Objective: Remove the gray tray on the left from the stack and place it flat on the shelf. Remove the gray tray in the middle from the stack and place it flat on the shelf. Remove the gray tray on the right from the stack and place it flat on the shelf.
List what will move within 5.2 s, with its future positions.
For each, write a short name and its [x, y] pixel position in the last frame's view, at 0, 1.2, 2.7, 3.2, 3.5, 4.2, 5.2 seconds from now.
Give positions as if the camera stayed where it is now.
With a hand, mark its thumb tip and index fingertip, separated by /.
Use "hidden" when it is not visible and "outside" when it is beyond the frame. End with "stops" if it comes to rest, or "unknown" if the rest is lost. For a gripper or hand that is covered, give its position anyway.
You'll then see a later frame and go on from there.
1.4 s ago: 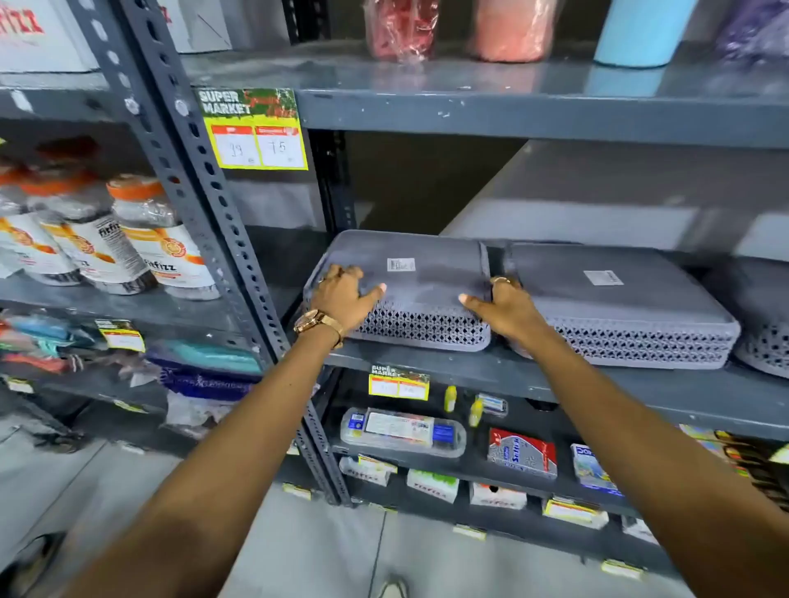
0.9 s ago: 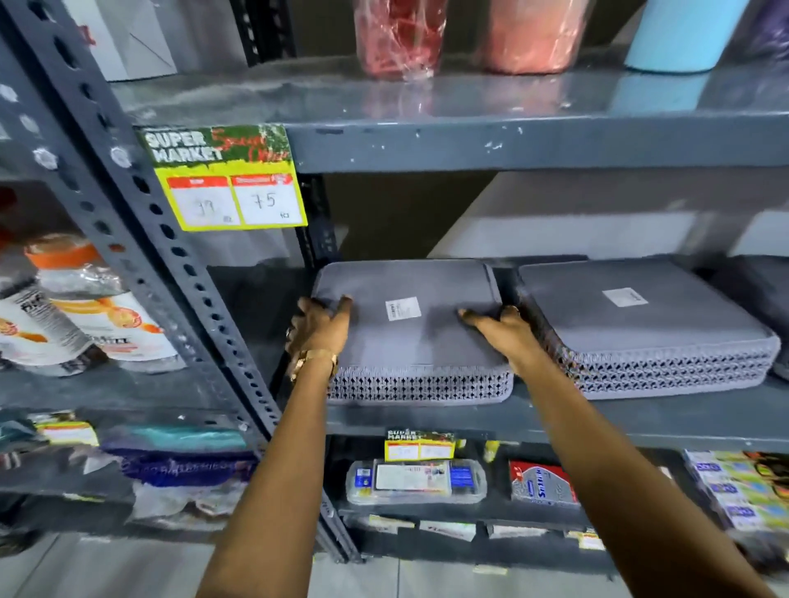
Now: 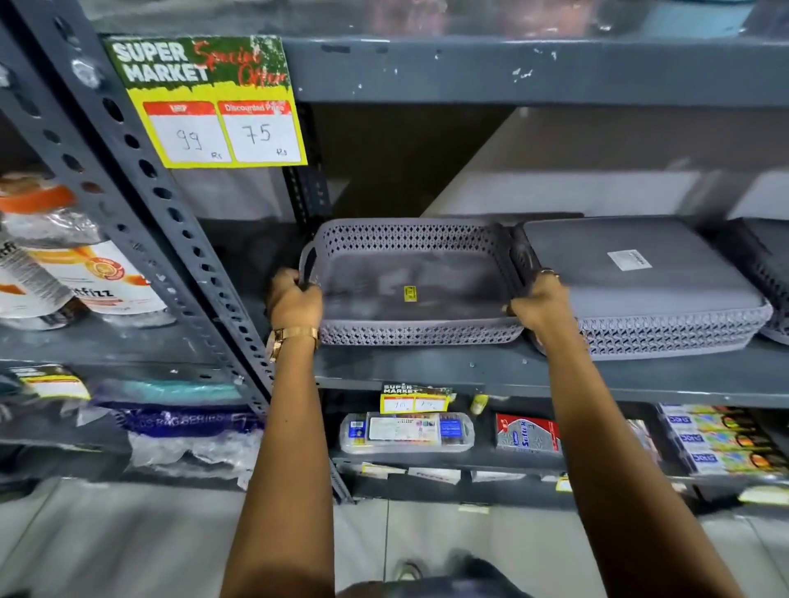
gray perforated plastic tray: [413, 281] [334, 288] stops
gray perforated plastic tray: [641, 284] [642, 283] [661, 296] [651, 294] stops
gray perforated plastic tray: [764, 271] [764, 271] [764, 271] [764, 271] [715, 292] [724, 241] [696, 304]
left hand: [309, 287]/[302, 279] [605, 267]/[553, 254] [644, 291]/[594, 273] outside outside outside outside
right hand: [504, 310]/[519, 298] [714, 278]/[726, 263] outside/[780, 299] outside outside outside outside

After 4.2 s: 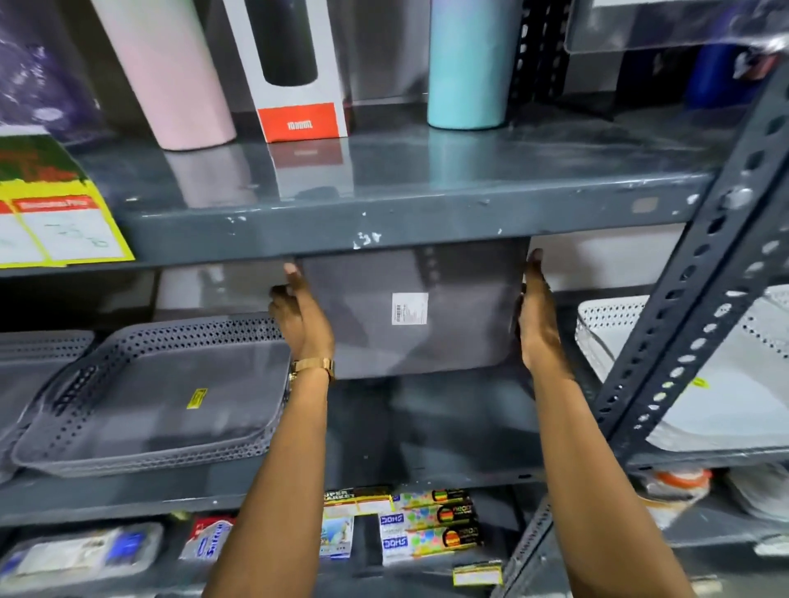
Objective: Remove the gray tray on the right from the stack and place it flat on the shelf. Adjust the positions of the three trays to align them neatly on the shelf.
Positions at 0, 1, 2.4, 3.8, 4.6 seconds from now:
gray perforated plastic tray: [31, 388] [31, 388] [53, 375] [23, 408] [26, 408]
gray perforated plastic tray: [166, 395] [166, 395] [178, 364] [155, 410] [150, 417]
gray perforated plastic tray: [413, 308] [412, 368] [384, 347] [396, 393] [385, 406]
left hand: [283, 269]/[295, 280] [346, 364]/[310, 378] [63, 393]/[58, 373] [20, 447]/[7, 400] [14, 449]/[6, 404]
right hand: [541, 243]/[517, 257] [500, 369]/[527, 374] [278, 365]/[305, 356] [275, 413]/[303, 402] [267, 420]/[295, 417]

